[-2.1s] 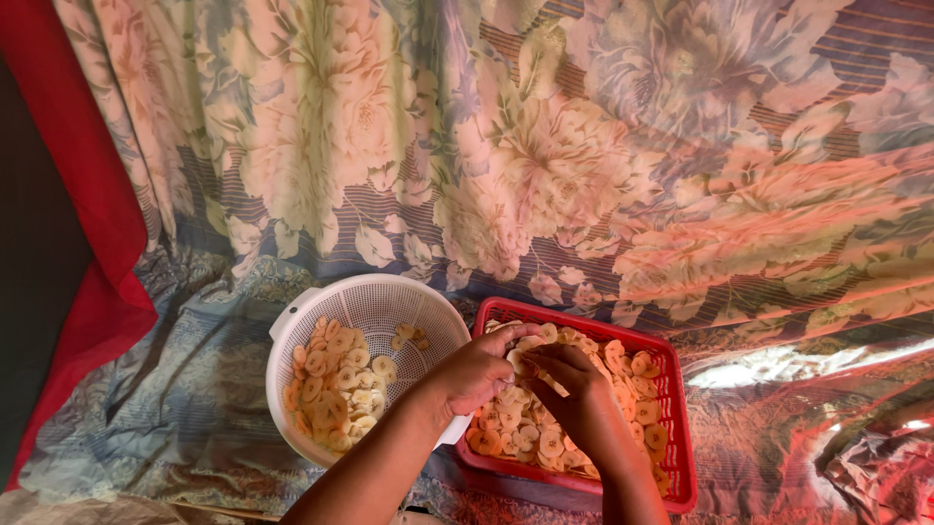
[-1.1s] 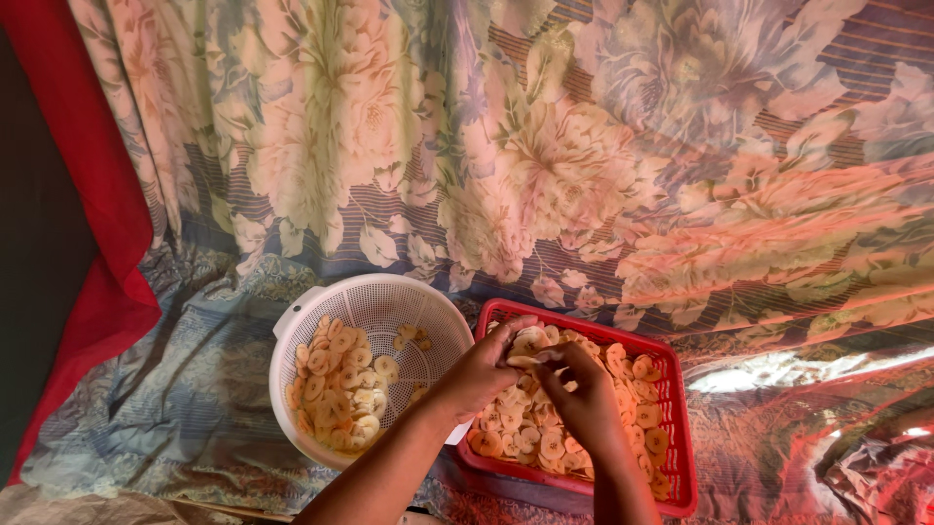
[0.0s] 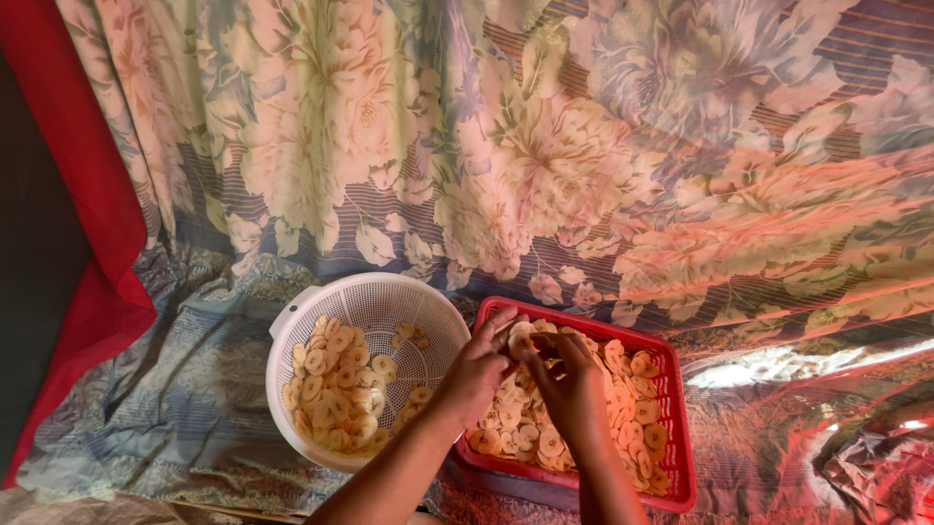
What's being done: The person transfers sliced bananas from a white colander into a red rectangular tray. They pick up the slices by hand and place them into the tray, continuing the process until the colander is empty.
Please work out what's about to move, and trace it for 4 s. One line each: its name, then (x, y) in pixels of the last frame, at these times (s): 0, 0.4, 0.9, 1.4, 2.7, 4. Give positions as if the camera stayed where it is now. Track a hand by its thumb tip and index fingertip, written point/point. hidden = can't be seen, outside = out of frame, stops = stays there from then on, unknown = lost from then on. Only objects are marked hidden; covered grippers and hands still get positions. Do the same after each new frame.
bunch of banana slices: (522, 341) (522, 343) (535, 353) (541, 360) (582, 391) hidden
left hand: (509, 360)/(514, 313) (520, 361)/(521, 319) (525, 360)/(532, 333) (530, 360)/(533, 358) (586, 386)/(586, 384) (361, 410)/(377, 387)
right hand: (528, 356)/(532, 342) (538, 349)/(534, 342) (585, 357)/(584, 344) (585, 365)/(581, 350) (602, 400)/(602, 375) (647, 397)/(638, 393)

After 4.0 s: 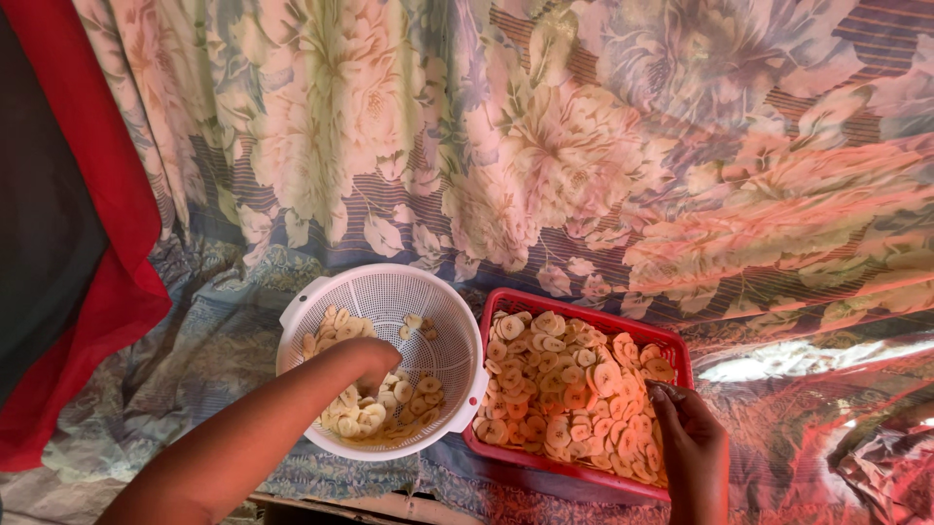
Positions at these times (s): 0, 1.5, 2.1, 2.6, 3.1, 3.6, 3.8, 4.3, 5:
bunch of banana slices: hidden (511, 350) (516, 359) (542, 357) (543, 360) (543, 345) (535, 345) (541, 335) (561, 337)
left hand: (371, 400)/(386, 378) (504, 357)/(515, 347) (512, 343)/(526, 330) (533, 367)/(547, 347) (540, 360)/(547, 344) (534, 344)/(550, 336) (527, 343)/(545, 338) (547, 347)/(544, 323) (570, 353)/(564, 323)
right hand: (659, 392)/(650, 387) (525, 362)/(525, 343) (630, 382)/(630, 352) (571, 377)/(575, 372) (599, 371)/(598, 366) (558, 400)/(562, 381) (594, 381)/(585, 369) (569, 371)/(581, 348) (613, 370)/(615, 358)

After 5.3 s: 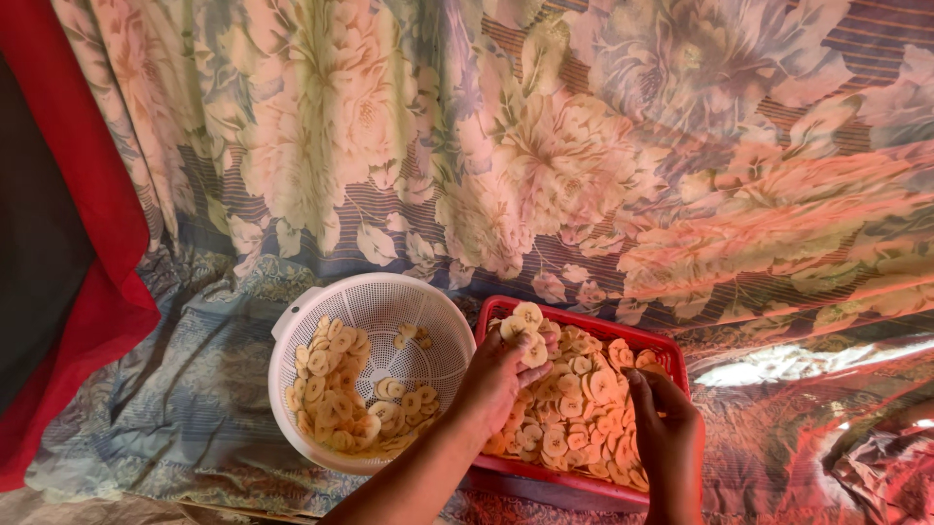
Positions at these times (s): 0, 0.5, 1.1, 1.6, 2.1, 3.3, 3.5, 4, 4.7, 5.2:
bunch of banana slices: (527, 334) (544, 342) (555, 373) (553, 376) (545, 366) (539, 364) (512, 363) (535, 360) stops
left hand: (526, 335)/(534, 319) (534, 355)/(552, 349) (552, 372)/(568, 367) (548, 376)/(564, 375) (545, 363)/(557, 361) (529, 363)/(532, 369) (520, 364)/(516, 364) (519, 366)/(545, 337) (540, 369)/(548, 344) (529, 360)/(535, 355)
right hand: (632, 380)/(629, 373) (551, 375)/(555, 349) (584, 370)/(579, 355) (576, 383)/(572, 356) (586, 364)/(585, 348) (592, 360)/(589, 349) (590, 358)/(583, 352) (532, 393)/(536, 363) (557, 376)/(558, 360) (589, 371)/(587, 353)

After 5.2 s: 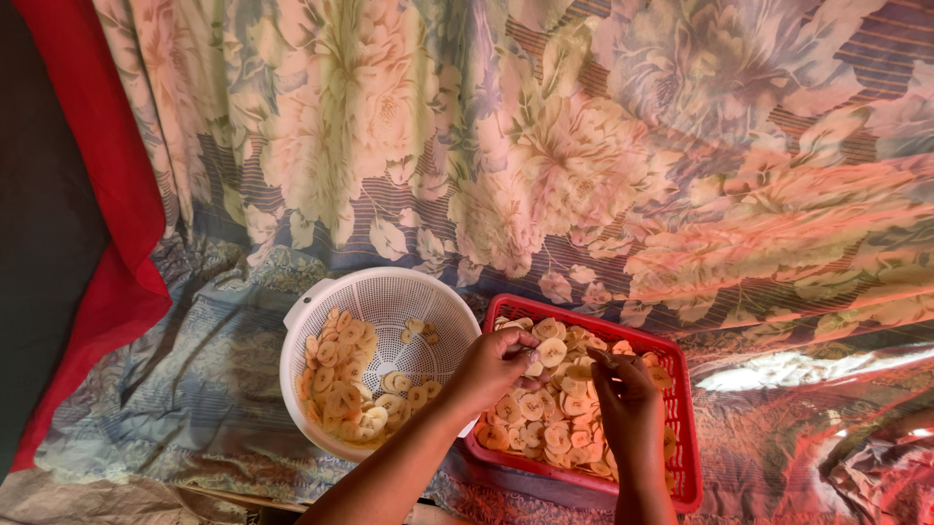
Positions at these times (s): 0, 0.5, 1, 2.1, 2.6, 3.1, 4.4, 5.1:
bunch of banana slices: (544, 354) (531, 329) (546, 335) hidden hidden hidden hidden hidden
bunch of banana slices: hidden hidden hidden (421, 340) (514, 340) (544, 343) (559, 357) (554, 360)
left hand: (536, 356)/(541, 351) (530, 321)/(544, 302) (537, 355)/(534, 302) (428, 339)/(434, 336) (503, 338)/(519, 328) (528, 344)/(545, 334) (561, 371)/(567, 352) (556, 376)/(559, 353)
right hand: (595, 369)/(593, 351) (587, 332)/(581, 327) (560, 342)/(555, 327) (566, 374)/(562, 366) (516, 365)/(525, 337) (555, 371)/(559, 349) (579, 386)/(579, 365) (582, 378)/(578, 373)

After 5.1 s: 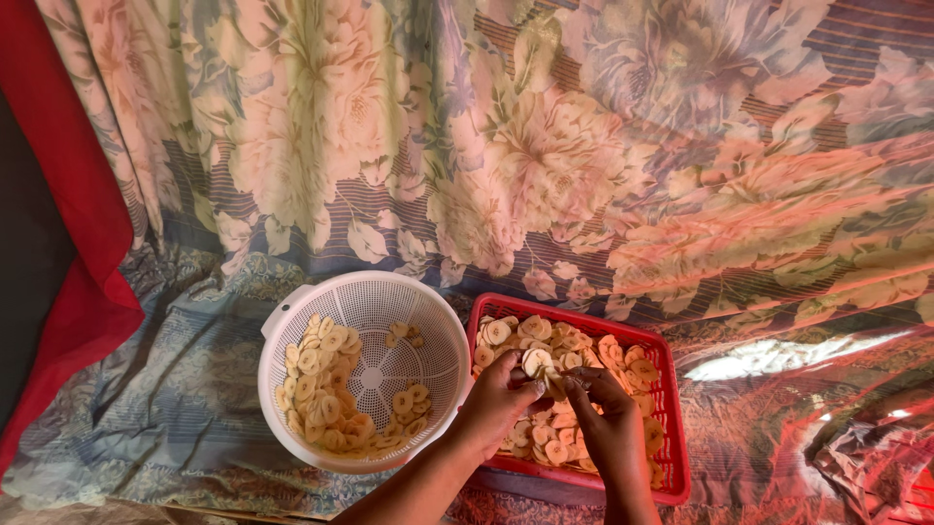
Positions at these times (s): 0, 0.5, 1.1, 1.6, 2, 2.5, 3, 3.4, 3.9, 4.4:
bunch of banana slices: (539, 365) (546, 361) (547, 361) (548, 363) (549, 363) (547, 364) (550, 367) (545, 354) (536, 344) (541, 343)
left hand: (541, 382)/(544, 358) (545, 375)/(550, 355) (544, 368)/(551, 354) (555, 378)/(556, 362) (556, 392)/(556, 367) (555, 384)/(554, 368) (560, 388)/(557, 369) (547, 361)/(552, 348) (529, 353)/(542, 349) (536, 350)/(545, 353)
right hand: (568, 382)/(564, 376) (583, 377)/(587, 359) (670, 368)/(673, 357) (563, 393)/(566, 365) (570, 389)/(567, 370) (624, 373)/(623, 363) (590, 368)/(585, 358) (590, 376)/(591, 358) (548, 389)/(552, 366) (546, 388)/(551, 359)

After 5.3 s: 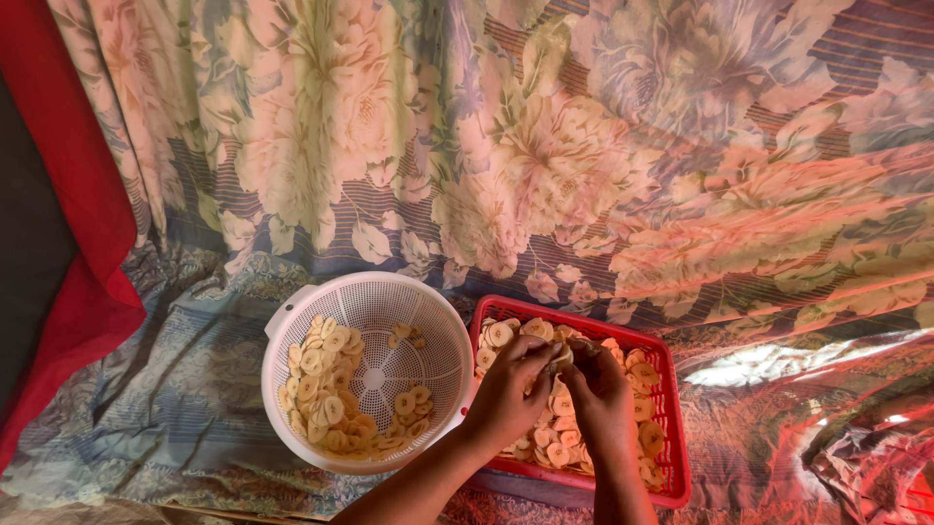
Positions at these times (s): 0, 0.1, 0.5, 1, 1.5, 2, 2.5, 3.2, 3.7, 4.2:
bunch of banana slices: hidden hidden hidden hidden hidden hidden (340, 317) (457, 345) (481, 348) (508, 342)
left hand: (549, 376)/(558, 351) (549, 365)/(553, 354) (543, 371)/(543, 364) (369, 357)/(371, 327) (341, 377)/(331, 353) (306, 379)/(303, 361) (355, 327)/(356, 310) (472, 350)/(470, 340) (494, 353)/(490, 341) (520, 341)/(513, 325)
right hand: (568, 367)/(571, 344) (574, 372)/(574, 345) (566, 372)/(565, 351) (601, 370)/(596, 362) (597, 375)/(591, 368) (599, 378)/(594, 370) (577, 379)/(570, 371) (483, 373)/(489, 348) (548, 360)/(545, 345) (574, 360)/(571, 349)

